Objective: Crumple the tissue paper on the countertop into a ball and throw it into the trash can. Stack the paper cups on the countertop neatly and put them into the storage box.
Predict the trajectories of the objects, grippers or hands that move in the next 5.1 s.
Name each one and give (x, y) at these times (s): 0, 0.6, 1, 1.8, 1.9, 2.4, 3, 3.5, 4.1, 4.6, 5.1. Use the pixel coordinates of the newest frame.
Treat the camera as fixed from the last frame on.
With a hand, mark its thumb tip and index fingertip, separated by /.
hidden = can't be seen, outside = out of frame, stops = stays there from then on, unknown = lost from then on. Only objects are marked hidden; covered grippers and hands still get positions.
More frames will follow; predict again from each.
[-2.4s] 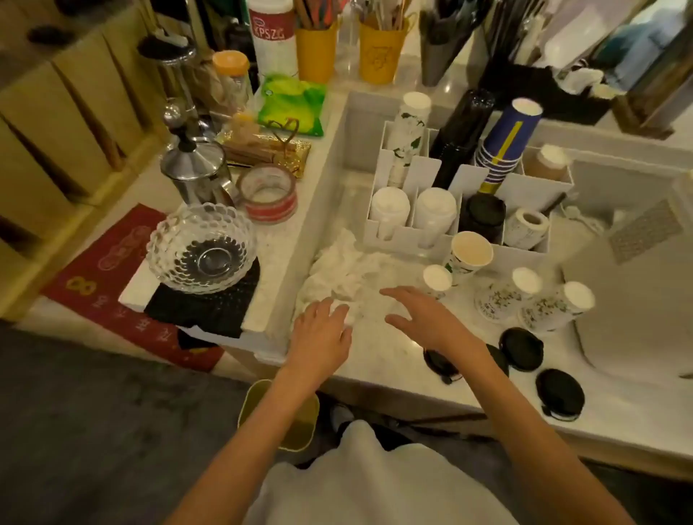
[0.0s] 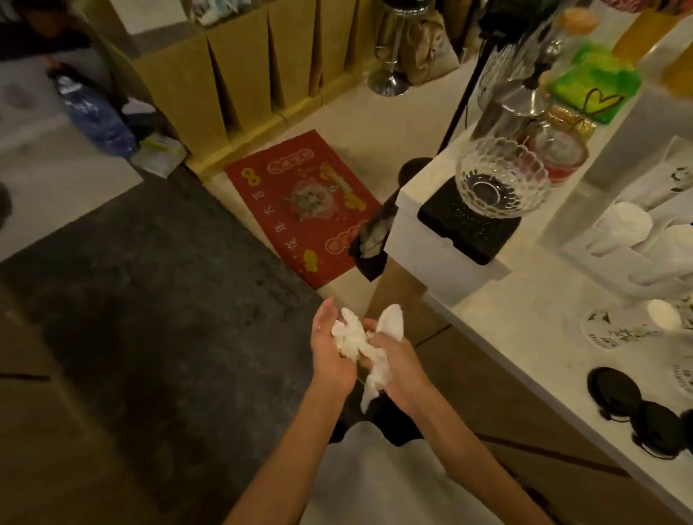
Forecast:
white tissue paper: (366, 346) (314, 329) (339, 357) (379, 361) (377, 361) (373, 353) stops
white floral paper cup: (628, 324) (628, 324) (628, 324) (628, 324) (628, 324) (628, 324) (628, 324) (628, 324) (628, 324) (620, 317) (557, 298)
left hand: (334, 308)/(335, 299) (290, 326)/(286, 313) (300, 340)/(306, 336) (362, 354)/(364, 345) (364, 357)/(365, 343) (353, 354)/(345, 340) (448, 387)/(452, 376) (601, 389)/(605, 378) (595, 367)/(594, 356) (592, 335)/(586, 306) (581, 316)/(564, 293)
right hand: (367, 340)/(359, 331) (312, 319)/(303, 310) (335, 355)/(333, 354) (383, 366)/(380, 363) (384, 372)/(377, 359) (364, 373)/(366, 352) (496, 415)/(489, 394) outside (677, 406)/(668, 393) (628, 322)/(663, 299) (574, 309)/(596, 276)

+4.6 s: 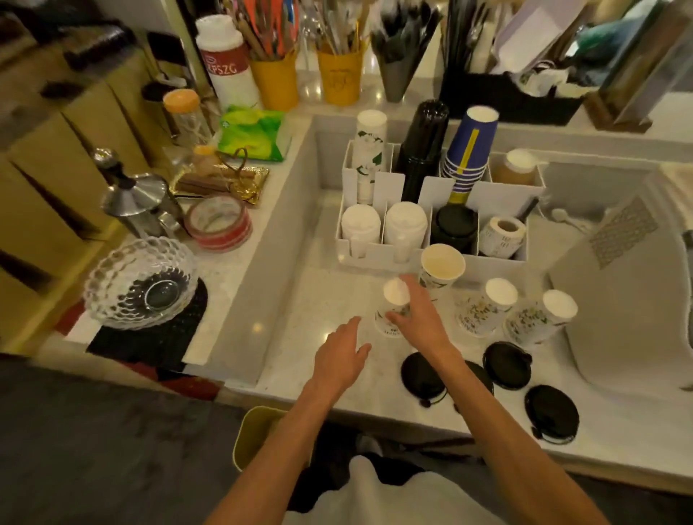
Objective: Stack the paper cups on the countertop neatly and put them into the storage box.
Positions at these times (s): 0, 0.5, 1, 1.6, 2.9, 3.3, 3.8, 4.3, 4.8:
white floral paper cup: (393, 305) (346, 315) (351, 315) (351, 316) (348, 333) (349, 340) hidden hidden hidden
white paper cup with green leaves: (440, 272) (440, 272) (424, 271) (392, 305) (346, 296) (344, 315) (348, 313) (360, 311) (360, 321)
white floral paper cup: (486, 307) (486, 307) (486, 307) (486, 307) (486, 307) (486, 307) (486, 307) (467, 305) (359, 270)
left hand: (370, 342)/(358, 316) (362, 325)/(341, 311) (367, 335)/(330, 306) (367, 334)/(331, 306) (368, 331)/(330, 312) (364, 338)/(329, 318) (367, 337)/(331, 314) (377, 334)/(341, 310) (378, 332)/(339, 308)
right hand: (383, 316)/(399, 280) (340, 330)/(344, 290) (408, 272)/(425, 236) (395, 336)/(410, 283) (365, 299)/(332, 266) (353, 318)/(325, 294) (364, 314)/(347, 269) (468, 306)/(470, 277) (361, 281)/(345, 239)

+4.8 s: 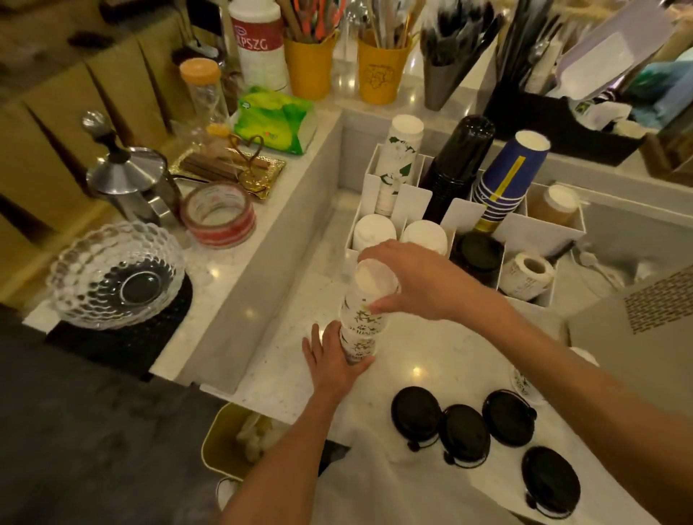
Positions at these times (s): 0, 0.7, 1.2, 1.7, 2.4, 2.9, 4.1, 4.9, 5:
white floral paper cup: (367, 297) (360, 328) (362, 328) (362, 328) hidden hidden hidden hidden hidden
white floral paper cup: (554, 370) (554, 370) (547, 379) (484, 299) (356, 329) (361, 323) (364, 311) (427, 82) (425, 90)
left hand: (374, 357)/(336, 322) (376, 353)/(336, 321) (374, 355)/(335, 323) (375, 355)/(336, 321) (376, 354)/(335, 318) (374, 354)/(335, 320) (337, 342)/(337, 305) (391, 254)/(390, 228) (391, 257)/(389, 232)
right hand: (367, 309)/(357, 257) (365, 339)/(352, 288) (535, 356)/(565, 345) (485, 306)/(494, 260) (360, 335)/(340, 290) (347, 332)/(354, 291) (347, 332)/(368, 280) (403, 92)/(447, 57) (402, 98)/(446, 64)

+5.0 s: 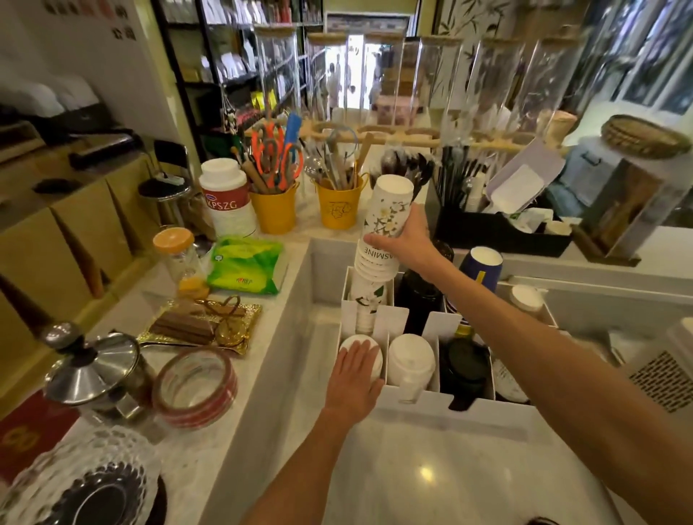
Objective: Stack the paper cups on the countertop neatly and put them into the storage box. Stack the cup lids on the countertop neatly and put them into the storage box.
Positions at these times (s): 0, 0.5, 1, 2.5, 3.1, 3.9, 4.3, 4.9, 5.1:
white floral paper cup: (384, 227) (375, 256) (372, 256) (375, 266) stops
left hand: (382, 380)/(374, 351) (381, 378)/(375, 347) (382, 381)/(376, 350) (373, 370)/(370, 341) outside (402, 492)/(425, 505) (408, 513)/(425, 518) (395, 482)/(428, 480) (380, 477)/(423, 477)
right hand: (366, 239)/(397, 206) (359, 277)/(385, 244) (357, 281)/(381, 249) (377, 282)/(392, 253) outside outside/(404, 501) outside outside/(416, 501) outside/(408, 494)

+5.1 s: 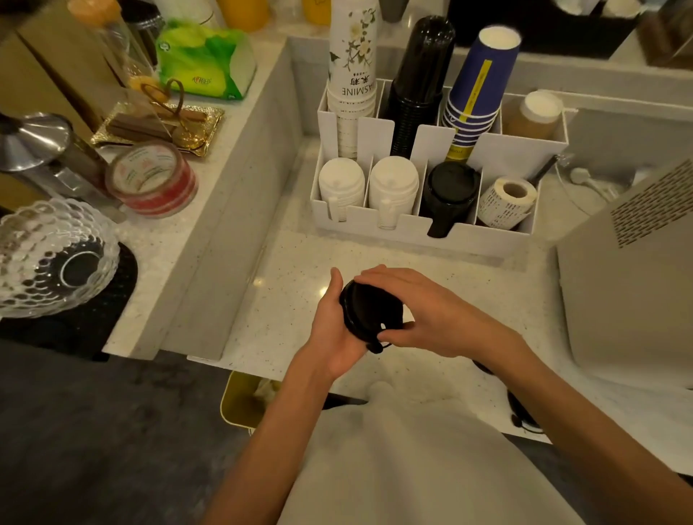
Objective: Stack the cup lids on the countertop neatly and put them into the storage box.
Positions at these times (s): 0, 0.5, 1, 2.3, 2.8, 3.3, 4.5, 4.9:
black cup lid: (374, 311) (393, 316) (386, 324) hidden hidden hidden hidden hidden
black cup lid: (484, 365) (484, 365) (483, 345) (396, 332) (409, 324) (402, 315) hidden hidden
black cup lid: (524, 411) (524, 411) (524, 411) (524, 411) (528, 397) (438, 310) (427, 291) (410, 297)
left hand: (337, 270)/(381, 275) (376, 272)/(409, 288) (387, 294)/(397, 299) (396, 284)/(406, 288) (406, 291)/(416, 297) (381, 269)/(425, 287) (439, 279)/(428, 257) (403, 269)/(409, 266)
right hand: (374, 337)/(356, 278) (392, 342)/(376, 281) (466, 372)/(476, 322) (393, 282)/(410, 306) (517, 406)/(526, 373) (423, 330)/(431, 276) (427, 324)/(426, 264) (399, 332)/(407, 262)

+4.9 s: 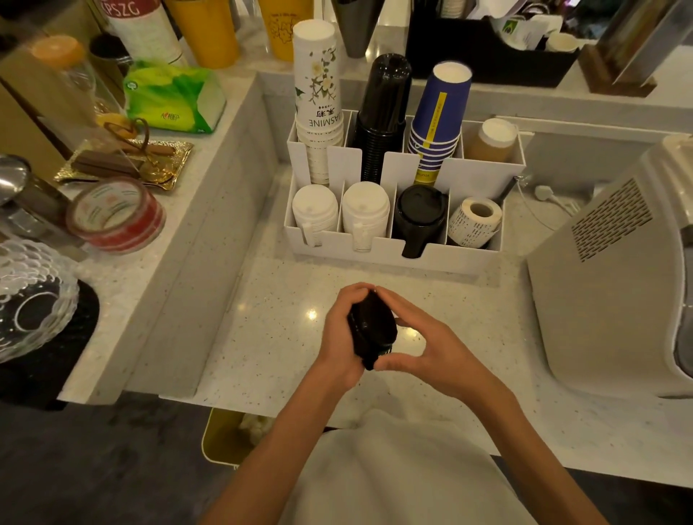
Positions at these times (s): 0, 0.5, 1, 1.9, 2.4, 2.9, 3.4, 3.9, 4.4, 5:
black cup lid: (374, 325) (378, 322) (396, 242) (416, 200) (416, 202) (413, 202) (417, 200) (419, 201) stops
left hand: (373, 293)/(380, 290) (376, 292)/(389, 291) (378, 209)/(395, 195) (334, 218)/(335, 205) (335, 220)/(335, 204) (335, 218)/(335, 204) (335, 220)/(335, 203) (335, 219)/(335, 204) (320, 205)/(313, 173) (291, 205)/(300, 202)
right hand: (371, 359)/(377, 287) (363, 326)/(365, 298) (384, 248)/(402, 219) (421, 227)/(407, 176) (430, 233)/(401, 187) (416, 232)/(403, 181) (400, 213)/(426, 175) (400, 214)/(426, 173) (433, 194)/(455, 168) (501, 232)/(502, 215)

